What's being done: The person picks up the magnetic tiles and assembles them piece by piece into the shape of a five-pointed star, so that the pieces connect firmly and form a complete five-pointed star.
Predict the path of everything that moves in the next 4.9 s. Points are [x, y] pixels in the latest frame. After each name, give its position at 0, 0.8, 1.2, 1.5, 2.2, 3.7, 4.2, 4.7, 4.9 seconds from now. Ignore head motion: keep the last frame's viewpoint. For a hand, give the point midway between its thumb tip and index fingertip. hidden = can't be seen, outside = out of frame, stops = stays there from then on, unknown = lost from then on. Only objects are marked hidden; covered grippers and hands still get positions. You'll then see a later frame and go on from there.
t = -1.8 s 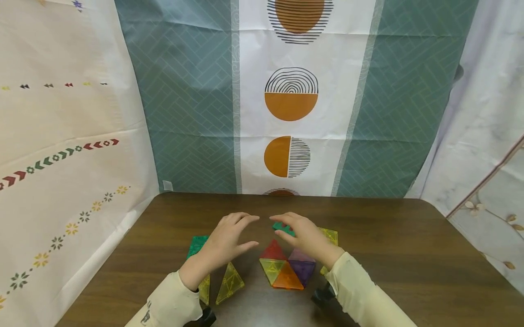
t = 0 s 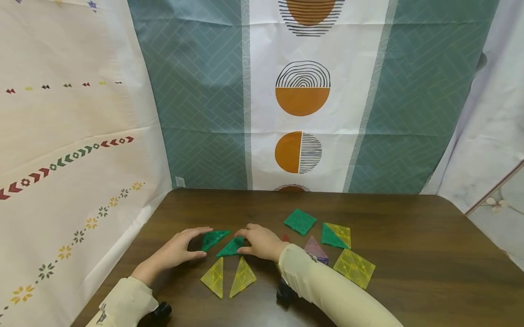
green triangle tile: [212, 238] [212, 238] [213, 238] [215, 237] [218, 240] [235, 236] stops
green triangle tile: [232, 247] [233, 247] [237, 244] [239, 244] [244, 242] stops
left hand: [207, 242] [206, 243] [208, 243] [209, 246] [214, 249] [234, 247] stops
right hand: [233, 246] [234, 247] [239, 245] [242, 244] [246, 243] [247, 240] stops

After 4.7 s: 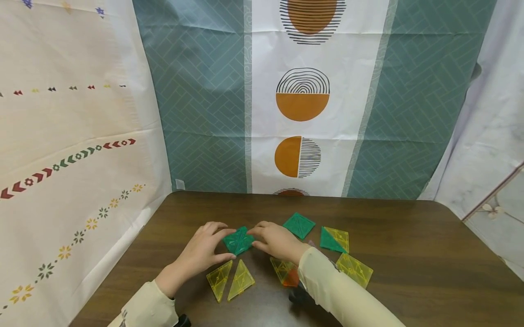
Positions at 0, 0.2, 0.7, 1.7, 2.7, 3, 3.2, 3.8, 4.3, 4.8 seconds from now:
yellow triangle tile: [219, 279] [219, 279] [219, 279] [219, 280] [222, 283] [225, 284] [228, 285] [238, 287] stops
yellow triangle tile: [241, 281] [241, 281] [241, 281] [239, 281] [242, 283] [245, 284] [248, 285] [253, 286] stops
left hand: [232, 245] [231, 247] [227, 261] [225, 286] [229, 288] [233, 288] [234, 289] [242, 292] stops
right hand: [247, 240] [247, 241] [245, 253] [236, 281] [240, 283] [243, 284] [245, 286] [252, 287] stops

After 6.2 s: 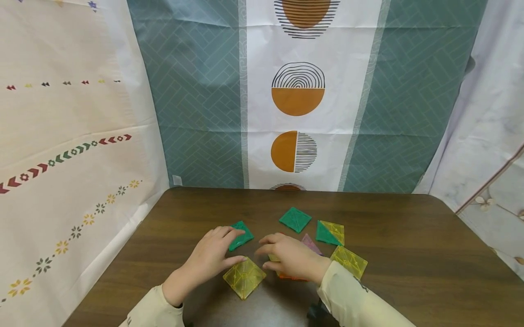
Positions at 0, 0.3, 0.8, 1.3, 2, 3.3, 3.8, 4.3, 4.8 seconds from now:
multicolored five-triangle tile assembly: [305, 245] [305, 245] [305, 245] [305, 245] [305, 245] [291, 253] stops
left hand: [243, 247] [249, 242] [258, 238] [267, 241] [274, 253] [279, 260] [279, 258] [273, 247] [265, 242]
right hand: [258, 262] [264, 254] [279, 245] [294, 244] [308, 250] [309, 250] stops

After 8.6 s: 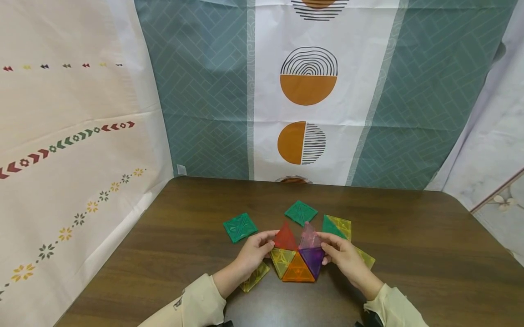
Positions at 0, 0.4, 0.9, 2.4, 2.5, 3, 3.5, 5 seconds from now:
left hand: [275, 238] [277, 239] [280, 242] [288, 254] [288, 255] [286, 264] [285, 263] [284, 250]
right hand: [316, 239] [313, 240] [310, 241] [310, 248] [309, 250] [300, 258] [299, 263] [298, 247]

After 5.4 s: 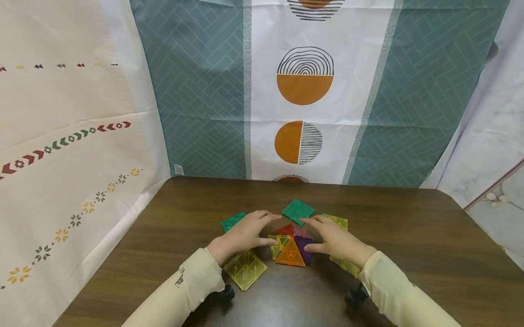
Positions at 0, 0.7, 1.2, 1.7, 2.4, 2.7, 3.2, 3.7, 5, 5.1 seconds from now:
green two-triangle square tile: [298, 212] [298, 212] [297, 212] [297, 212] [298, 212] [299, 212] [300, 210] [300, 202] [287, 209] [285, 210]
left hand: [278, 231] [282, 210] [288, 212] [290, 210] [288, 204] [289, 204] [290, 203] [287, 195] [274, 202] [272, 203]
right hand: [300, 234] [301, 211] [302, 208] [302, 210] [305, 210] [306, 209] [308, 206] [308, 197] [294, 199] [291, 200]

